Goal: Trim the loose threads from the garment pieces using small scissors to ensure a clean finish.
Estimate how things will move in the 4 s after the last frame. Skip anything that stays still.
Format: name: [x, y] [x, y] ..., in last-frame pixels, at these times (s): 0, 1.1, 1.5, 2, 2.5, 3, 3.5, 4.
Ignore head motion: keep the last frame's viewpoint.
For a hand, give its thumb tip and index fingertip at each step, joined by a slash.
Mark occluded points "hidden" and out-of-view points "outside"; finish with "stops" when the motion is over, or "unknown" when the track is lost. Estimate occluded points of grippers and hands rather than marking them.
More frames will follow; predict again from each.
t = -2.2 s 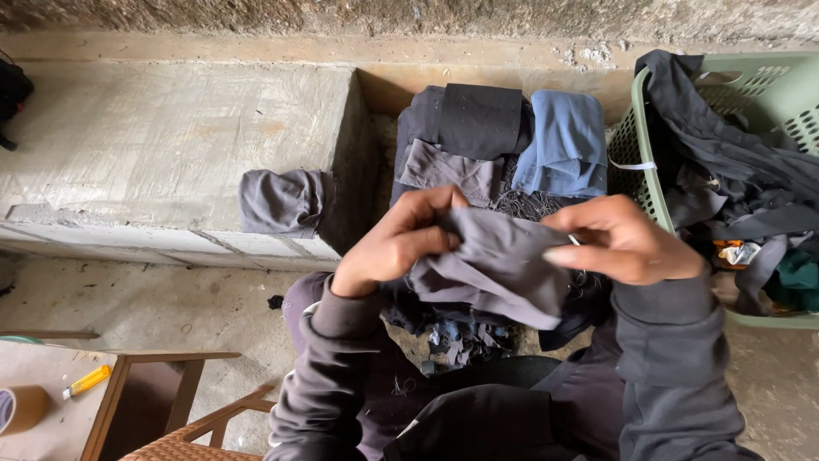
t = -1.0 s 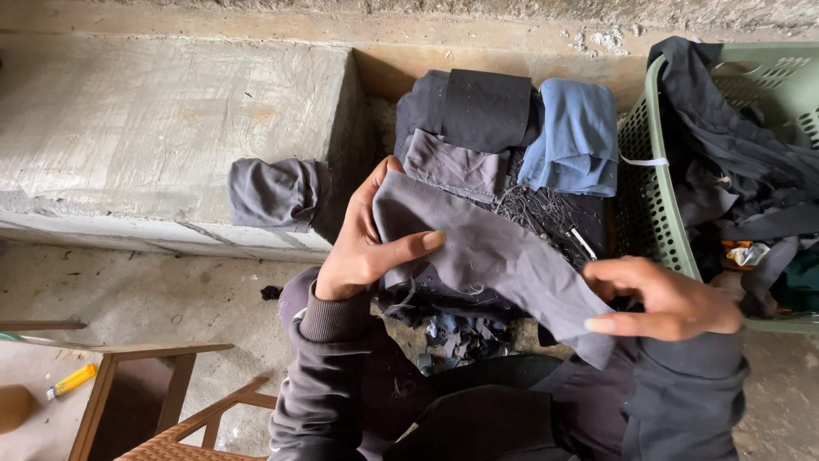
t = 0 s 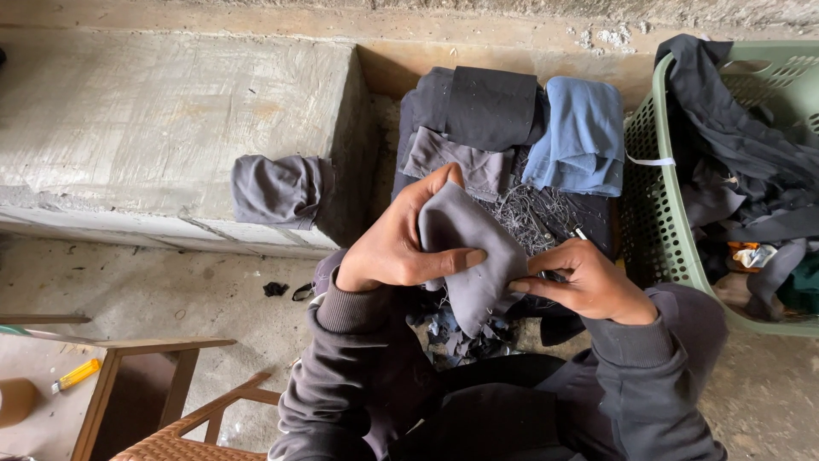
gray fabric piece: [473, 252] [469, 255] [468, 251] [492, 280] [498, 286] [491, 281] [500, 277] [527, 299]
small black and silver thread scissors: [578, 234] [578, 234] [578, 234] [578, 234] [578, 234] [578, 234] [591, 235] [574, 197]
left hand: [482, 257]/[461, 224] [466, 248]/[437, 213] [464, 236]/[436, 204] [489, 255]/[498, 228] [507, 265]/[518, 275] [500, 251]/[495, 258] [522, 261]/[499, 257] [551, 281]/[516, 269]
right hand: [521, 290]/[510, 283] [549, 265]/[539, 264] [528, 286]/[524, 267] [522, 275]/[519, 267] [519, 268]/[518, 262] [579, 248]/[596, 239] [589, 243]/[597, 240] [613, 269]/[607, 299]

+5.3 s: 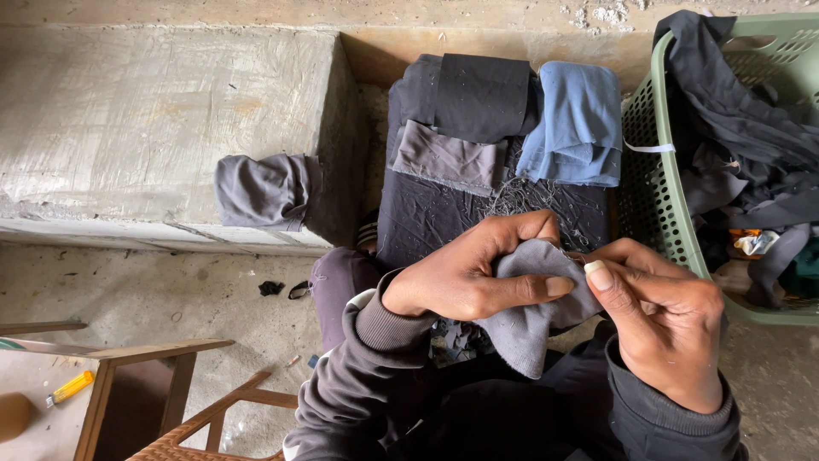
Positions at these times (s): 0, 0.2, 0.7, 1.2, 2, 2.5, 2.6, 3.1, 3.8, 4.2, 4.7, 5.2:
gray fabric piece: [537, 305] [537, 306] [538, 303] [541, 304] [502, 317] [478, 333] [477, 316] [510, 277] [502, 277] [513, 240] [530, 216] [507, 153]
small black and silver thread scissors: [580, 257] [579, 259] [579, 257] [588, 258] [600, 220] [600, 223] [600, 224] [605, 239] [605, 239] [605, 239] [605, 239] [595, 246]
left hand: [566, 286]/[530, 274] [566, 284]/[531, 273] [568, 284]/[529, 272] [572, 283]/[536, 273] [536, 291]/[506, 286] [519, 322]/[517, 319] [523, 331]/[525, 329] [571, 396]/[557, 376] [456, 300]/[475, 259] [526, 244]/[537, 249] [541, 253]/[543, 242] [553, 208]/[551, 163]
right hand: [592, 268]/[592, 300] [591, 270]/[584, 291] [590, 268]/[574, 272] [594, 264]/[580, 282] [586, 212]/[592, 206] [572, 211]/[576, 220] [559, 223]/[543, 251] [519, 254]/[512, 260] [513, 284]/[495, 261] [531, 204]/[530, 215] [621, 146]/[603, 157] [586, 245]/[592, 232]

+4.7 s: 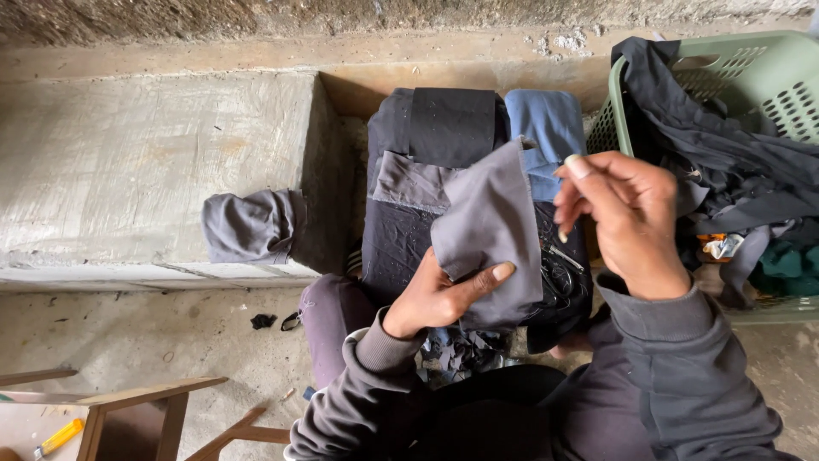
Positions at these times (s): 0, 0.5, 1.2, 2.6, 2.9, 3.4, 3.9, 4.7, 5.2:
gray fabric piece: [493, 233] [465, 178] [452, 177] [472, 200] [455, 199] [452, 199] [445, 207] [439, 204] [407, 270]
small black and silver thread scissors: [563, 256] [569, 255] [581, 247] [577, 203] [576, 220] [579, 227] [578, 230] [592, 212] [543, 235]
left hand: [505, 266]/[507, 256] [510, 224]/[504, 185] [499, 204]/[490, 182] [453, 208]/[462, 163] [484, 196]/[474, 175] [504, 220]/[497, 216] [492, 224]/[493, 208] [508, 230]/[509, 210] [469, 247]/[509, 240]
right hand: [568, 165]/[556, 176] [562, 255]/[567, 242] [580, 264]/[593, 263] [524, 206]/[535, 200] [523, 224]/[531, 216] [530, 226]/[533, 229] [531, 246]/[535, 227] [582, 220]/[549, 215] [565, 241]/[543, 223]

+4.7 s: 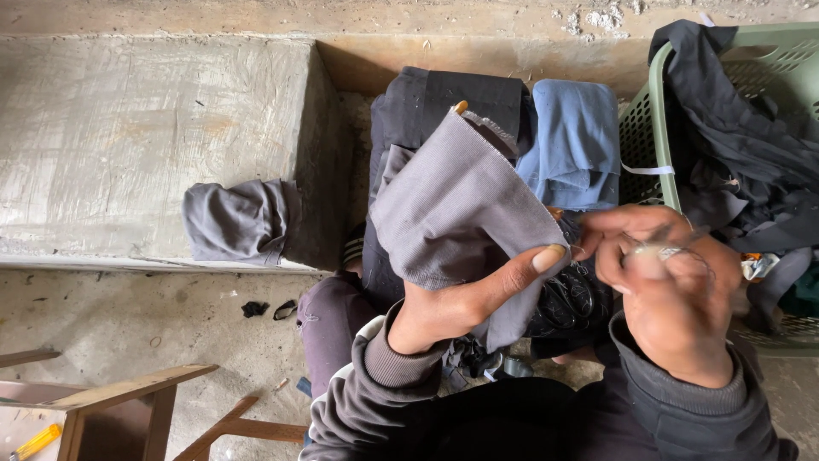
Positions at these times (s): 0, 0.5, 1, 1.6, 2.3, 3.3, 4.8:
gray fabric piece: [467, 215] [422, 284] [444, 338] [453, 343] [453, 344] [486, 251] [482, 231]
small black and silver thread scissors: [665, 246] [603, 270] [604, 295] [603, 300] [605, 298] [649, 276] [639, 238]
left hand: [551, 255]/[553, 228] [497, 264]/[541, 255] [531, 347]/[570, 332] [545, 353]/[584, 333] [546, 352]/[583, 329] [532, 245]/[529, 238] [532, 236]/[523, 182]
right hand: [638, 244]/[593, 230] [620, 271]/[586, 240] [624, 300]/[605, 253] [629, 307]/[604, 273] [629, 299]/[607, 269] [569, 285]/[583, 278] [593, 257]/[612, 224]

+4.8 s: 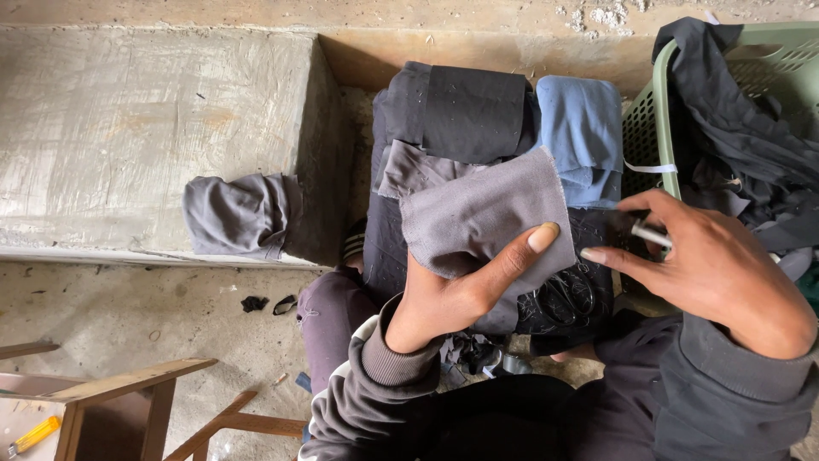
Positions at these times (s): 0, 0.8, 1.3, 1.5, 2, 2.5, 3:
gray fabric piece: [493, 224] [493, 221] [500, 208] [506, 190] [531, 200] [523, 203] [556, 221]
small black and silver thread scissors: [646, 234] [649, 234] [642, 215] [643, 216] [643, 245] [653, 259] [647, 260]
left hand: [544, 229]/[535, 175] [546, 226]/[539, 174] [550, 210]/[545, 166] [566, 207]/[542, 129] [593, 237]/[585, 179] [586, 234]/[587, 179] [616, 272]/[612, 225]
right hand: [599, 253]/[619, 220] [601, 232]/[662, 268] [597, 204]/[654, 246] [656, 170]/[612, 190] [661, 201]/[613, 192] [673, 214]/[626, 202] [672, 216]/[624, 192]

